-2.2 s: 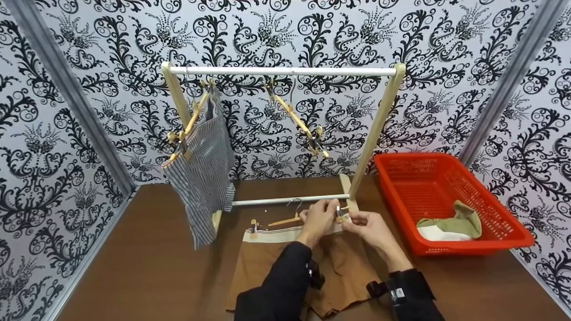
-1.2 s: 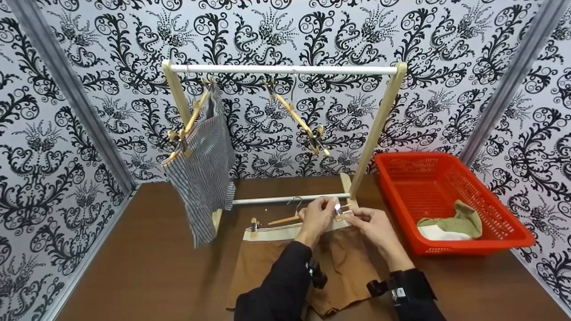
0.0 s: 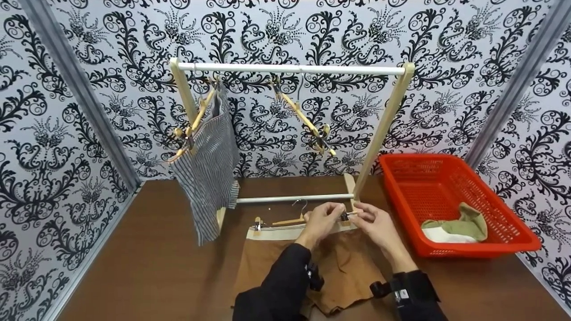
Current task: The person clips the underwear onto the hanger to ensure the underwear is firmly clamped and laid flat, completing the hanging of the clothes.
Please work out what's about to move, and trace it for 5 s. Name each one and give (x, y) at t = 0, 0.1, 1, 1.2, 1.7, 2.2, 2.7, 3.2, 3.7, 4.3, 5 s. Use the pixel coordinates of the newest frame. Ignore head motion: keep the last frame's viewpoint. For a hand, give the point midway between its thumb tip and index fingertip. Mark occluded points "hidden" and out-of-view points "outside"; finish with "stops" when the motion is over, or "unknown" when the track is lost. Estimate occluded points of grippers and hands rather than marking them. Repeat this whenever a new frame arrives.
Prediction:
brown underwear with cream waistband: (323, 260) (323, 260) (311, 267) (312, 267) (311, 268) (313, 266) (321, 249) (330, 234) (337, 215) (347, 212) (358, 177)
wooden clip hanger: (302, 220) (302, 220) (305, 223) (304, 223) (303, 223) (303, 222) (313, 203) (322, 188) (338, 169) (347, 162) (363, 134)
left hand: (345, 210) (345, 210) (304, 227) (302, 228) (301, 225) (301, 224) (311, 205) (320, 188) (327, 174) (345, 164) (365, 144)
right hand: (354, 214) (353, 215) (353, 220) (351, 222) (348, 225) (349, 225) (355, 216) (357, 206) (373, 192) (372, 189) (380, 167)

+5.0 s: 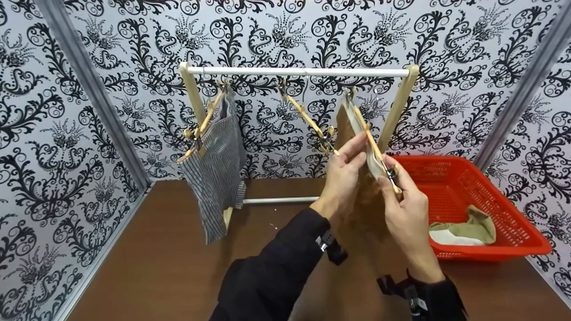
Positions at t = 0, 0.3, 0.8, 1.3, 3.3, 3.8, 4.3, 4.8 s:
brown underwear with cream waistband: (362, 178) (372, 173) (379, 174) (381, 177) (362, 164) stops
wooden clip hanger: (368, 136) (378, 122) (385, 121) (389, 122) (381, 120) stops
green underwear with white waistband: (466, 230) (466, 230) (466, 230) (466, 230) (466, 230) (455, 232) (449, 234) (466, 217)
left hand: (369, 145) (377, 135) (386, 135) (388, 138) (462, 253) (452, 256) (448, 255) (440, 233)
right hand: (384, 168) (391, 152) (398, 146) (398, 152) unknown

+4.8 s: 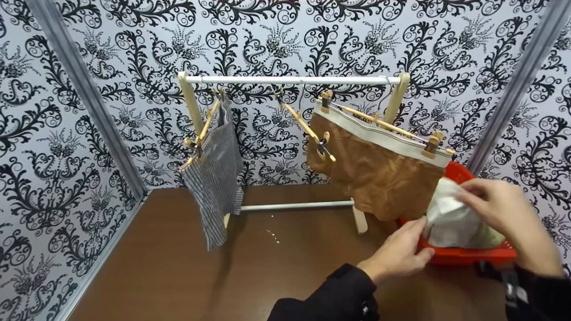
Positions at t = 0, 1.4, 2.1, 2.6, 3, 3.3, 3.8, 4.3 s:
green underwear with white waistband: (459, 219) (336, 268) (339, 271) (336, 271) (309, 257) (293, 266) (302, 281) (305, 274)
left hand: (434, 237) (328, 260) (307, 247) (326, 276) (292, 230) (292, 233) (304, 251) (280, 241)
right hand: (455, 195) (359, 242) (352, 241) (354, 238) (344, 254) (331, 246) (321, 284) (326, 261)

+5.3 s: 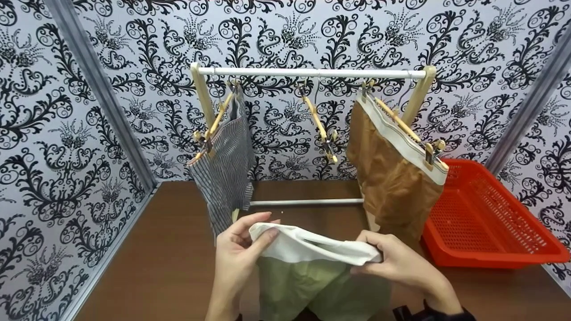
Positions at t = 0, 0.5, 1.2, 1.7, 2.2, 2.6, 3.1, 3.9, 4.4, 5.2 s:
green underwear with white waistband: (319, 275) (313, 276) (311, 275) (303, 275) (303, 274) (310, 268) (322, 258) (317, 279) stops
left hand: (275, 227) (272, 226) (263, 222) (258, 224) (258, 227) (252, 228) (245, 224) (264, 236) (260, 234) unknown
right hand: (357, 267) (358, 266) (369, 270) (361, 266) (370, 260) (381, 236) (397, 229) (365, 239) (360, 238) (346, 273)

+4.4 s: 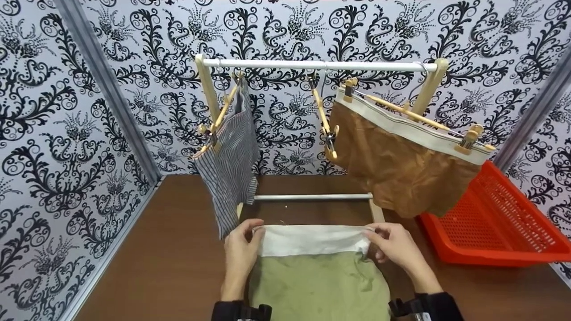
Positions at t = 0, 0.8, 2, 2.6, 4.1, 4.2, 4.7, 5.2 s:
wooden clip hanger: (322, 112) (322, 112) (322, 112) (322, 112) (324, 115) (324, 114) (327, 108) (327, 128)
right hand: (364, 234) (350, 269) (347, 265) (340, 239) (338, 145) (336, 145) (335, 148) (340, 173)

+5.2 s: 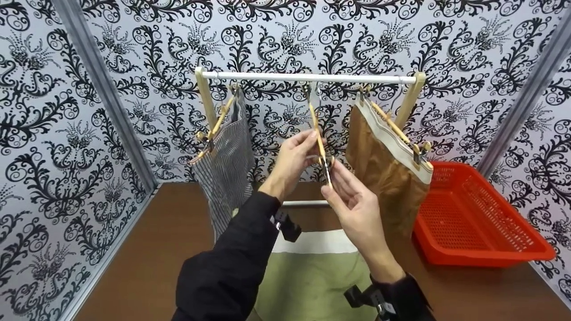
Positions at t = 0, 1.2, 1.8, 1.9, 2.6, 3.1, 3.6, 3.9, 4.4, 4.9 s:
green underwear with white waistband: (315, 275) (315, 275) (315, 275) (315, 275) (315, 275) (315, 275) (315, 275) (315, 275) (302, 274) (294, 275)
wooden clip hanger: (318, 136) (323, 193) (313, 222) (312, 223) stops
left hand: (321, 134) (271, 201) (267, 219) (266, 222) (266, 228) (262, 231) (263, 242) (261, 242) (266, 244) (267, 245)
right hand: (330, 177) (362, 208) (351, 219) (349, 221) (346, 224) (346, 224) (348, 223) (344, 217) (284, 222) (272, 228)

